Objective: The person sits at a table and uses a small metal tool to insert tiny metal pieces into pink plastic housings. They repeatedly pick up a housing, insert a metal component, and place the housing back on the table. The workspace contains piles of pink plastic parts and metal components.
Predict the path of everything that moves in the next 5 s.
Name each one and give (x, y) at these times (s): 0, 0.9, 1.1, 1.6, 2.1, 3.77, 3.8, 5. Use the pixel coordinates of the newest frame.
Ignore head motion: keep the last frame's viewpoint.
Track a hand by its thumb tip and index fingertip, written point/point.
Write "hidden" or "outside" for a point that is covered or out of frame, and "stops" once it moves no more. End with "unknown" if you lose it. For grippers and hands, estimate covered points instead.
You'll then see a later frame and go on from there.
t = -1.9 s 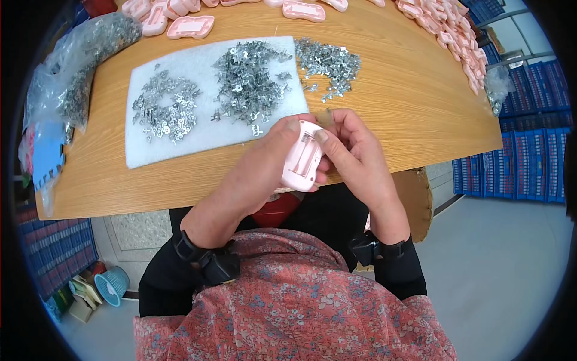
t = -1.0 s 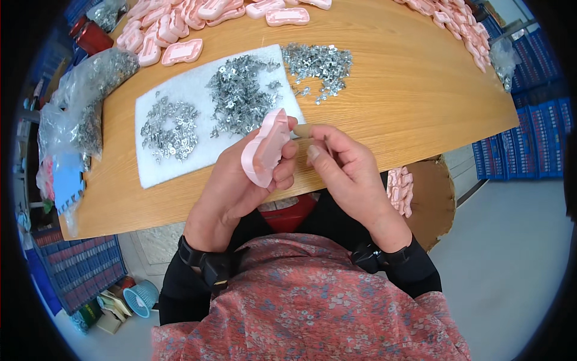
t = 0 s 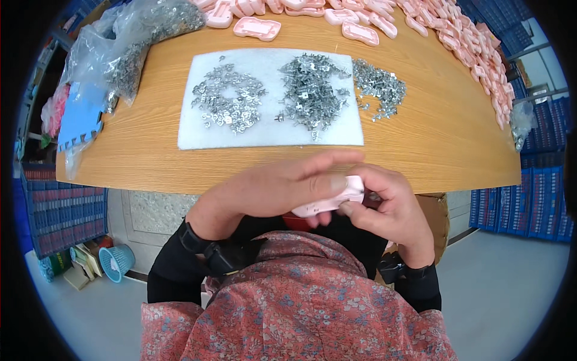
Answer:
pink plastic housing: (328, 197) (260, 181) (257, 176) (254, 183) (254, 183) (244, 174) (246, 173) (245, 169)
thin metal tool: hidden (268, 105) (270, 102) (264, 124) (268, 97) (430, 108) (431, 110) hidden
left hand: (338, 173)/(354, 157) (262, 165)/(289, 159) (264, 177)/(286, 156) (262, 191)/(282, 167) (263, 189)/(283, 168) (252, 171)/(268, 149) (251, 170)/(267, 147) (247, 161)/(258, 143)
right hand: (345, 206)/(340, 186) (276, 113)/(278, 106) (277, 115)/(278, 108) (276, 127)/(271, 117) (277, 103)/(282, 98) (422, 119)/(425, 116) (426, 123)/(429, 121) (429, 124)/(428, 118)

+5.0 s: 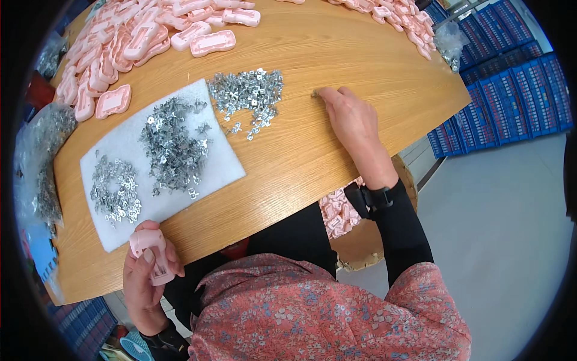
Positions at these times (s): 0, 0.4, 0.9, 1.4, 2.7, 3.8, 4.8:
left hand: (147, 251)/(154, 222) (145, 250)/(153, 221) (145, 253)/(154, 222) (145, 249)/(152, 218) (139, 256)/(151, 232) (136, 252)/(146, 225) (135, 248)/(144, 217)
right hand: (328, 102)/(326, 94) (314, 99)/(318, 91) (324, 166)/(322, 141) (341, 175)/(346, 170) (294, 9)/(283, 3) (316, 80)/(301, 73) (339, 104)/(331, 94)

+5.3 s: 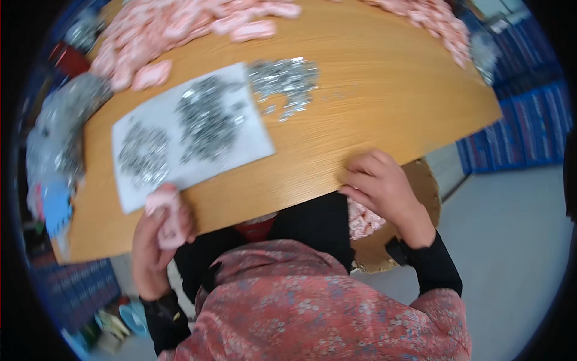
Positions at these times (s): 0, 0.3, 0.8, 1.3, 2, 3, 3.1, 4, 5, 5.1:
pink plastic housing: (167, 218) (173, 217) (210, 212) (220, 206) (226, 199) (231, 207) (231, 207) (235, 207) (213, 212) (206, 214)
thin metal tool: hidden hidden (261, 194) (264, 186) (265, 200) (265, 192) (266, 190) (264, 165) (271, 186) (268, 187)
small metal contact: hidden hidden (218, 202) (225, 187) (233, 181) (239, 189) (240, 189) hidden hidden hidden
left hand: (157, 208)/(172, 183) (165, 204)/(182, 180) (184, 180)/(226, 175) (191, 176)/(230, 168) (198, 171)/(234, 164) (205, 176)/(242, 169) (206, 176)/(243, 169) (209, 175)/(245, 167) (212, 191)/(235, 182) (205, 191)/(229, 185)
right hand: (348, 194)/(349, 177) (328, 191)/(331, 185) (228, 200)/(225, 199) (235, 189)/(237, 183) (245, 184)/(239, 162) (249, 196)/(250, 187) (250, 196)/(252, 186) (244, 184)/(242, 179) (239, 193)/(235, 174) (233, 198)/(228, 176)

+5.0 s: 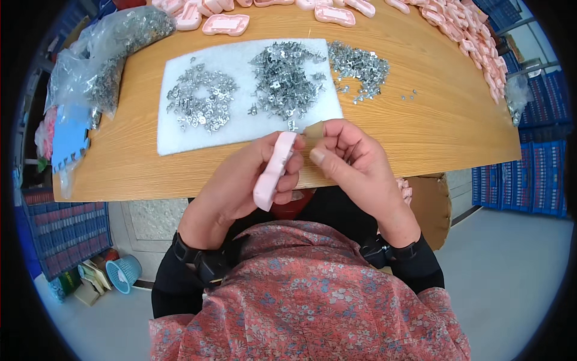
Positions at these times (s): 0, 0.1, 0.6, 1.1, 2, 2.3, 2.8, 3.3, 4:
pink plastic housing: (275, 171) (268, 171) (269, 173) (267, 184) (208, 155) (234, 142) (246, 144) (257, 159) (271, 164)
thin metal tool: (348, 155) (343, 157) (339, 152) (342, 142) (299, 106) (297, 128) (317, 115) (295, 134) (311, 122)
small metal contact: hidden hidden hidden hidden (260, 116) (260, 128) (277, 131) (262, 134) (277, 144)
left hand: (282, 148)/(306, 145) (275, 146)/(303, 146) (274, 146)/(302, 152) (270, 160)/(294, 159) (211, 139)/(222, 112) (255, 136)/(252, 97) (260, 129)/(268, 103) (234, 117)/(280, 128) (254, 118)/(288, 118)
right hand: (314, 155)/(312, 137) (305, 159)/(303, 136) (299, 162)/(300, 144) (301, 155)/(304, 146) (268, 119)/(274, 108) (271, 133)/(275, 121) (283, 133)/(290, 131) (270, 140)/(274, 130) (279, 140)/(272, 130)

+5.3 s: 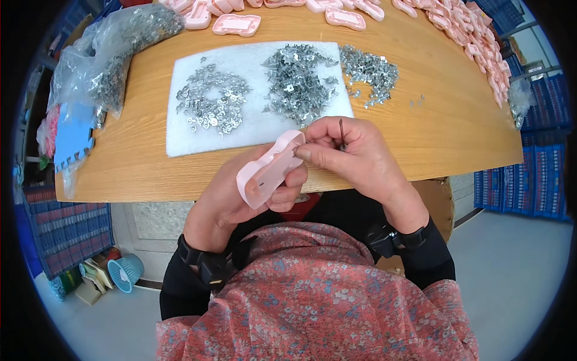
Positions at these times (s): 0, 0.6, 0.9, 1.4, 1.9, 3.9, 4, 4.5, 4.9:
pink plastic housing: (271, 169) (292, 169) (353, 175) (414, 200) hidden hidden hidden hidden hidden
pink plastic housing: (236, 25) (236, 25) (236, 25) (236, 25) (236, 25) outside outside (369, 89) (388, 174)
thin metal tool: (342, 134) (365, 142) (421, 164) hidden hidden (456, 152) (457, 153) (452, 147) (437, 167)
left hand: (272, 138)/(306, 147) (298, 141)/(332, 158) (320, 151)/(354, 169) (326, 180)/(343, 181) (297, 158)/(297, 153) (241, 21)/outside (242, 21)/outside (357, 109)/(368, 53) (379, 190)/(401, 153)
right hand: (302, 151)/(301, 145) (325, 152)/(314, 140) (385, 167)/(374, 160) (435, 204)/(428, 200) (457, 184)/(447, 177) (452, 143)/(435, 140) (452, 143)/(435, 140) (446, 135)/(429, 132) (416, 160)/(405, 155)

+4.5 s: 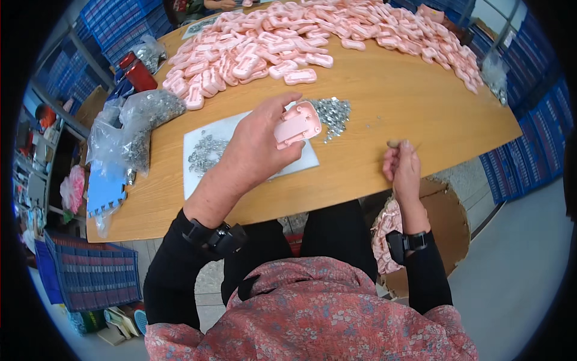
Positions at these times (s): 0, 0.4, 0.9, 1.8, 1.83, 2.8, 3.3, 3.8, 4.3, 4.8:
pink plastic housing: (296, 125) (336, 179) (292, 181) (278, 181) (279, 179) (285, 174) (288, 168) (284, 162) (296, 184) (297, 176)
thin metal tool: (416, 149) (390, 166) (331, 213) (309, 161) (311, 162) (329, 140) (328, 143) (343, 145) (342, 174) (348, 155)
metal spring contact plate: hidden hidden hidden (299, 165) (299, 167) (307, 163) (310, 161) (321, 160) (319, 187) (321, 155)
left hand: (298, 141)/(294, 103) (337, 197)/(342, 162) (279, 156)/(300, 149) (275, 155)/(299, 156) (279, 157)/(298, 154) (300, 165)/(300, 150) (304, 162)/(302, 144) (278, 134)/(296, 131) (284, 146)/(306, 157) (284, 147)/(311, 150)
right hand: (406, 140)/(392, 144) (365, 166)/(359, 167) (309, 206)/(315, 182) (313, 165)/(312, 157) (313, 166)/(312, 159) (312, 155)/(311, 161) (314, 158)/(316, 162) (323, 160)/(321, 162) (326, 187)/(324, 183) (327, 160)/(330, 157)

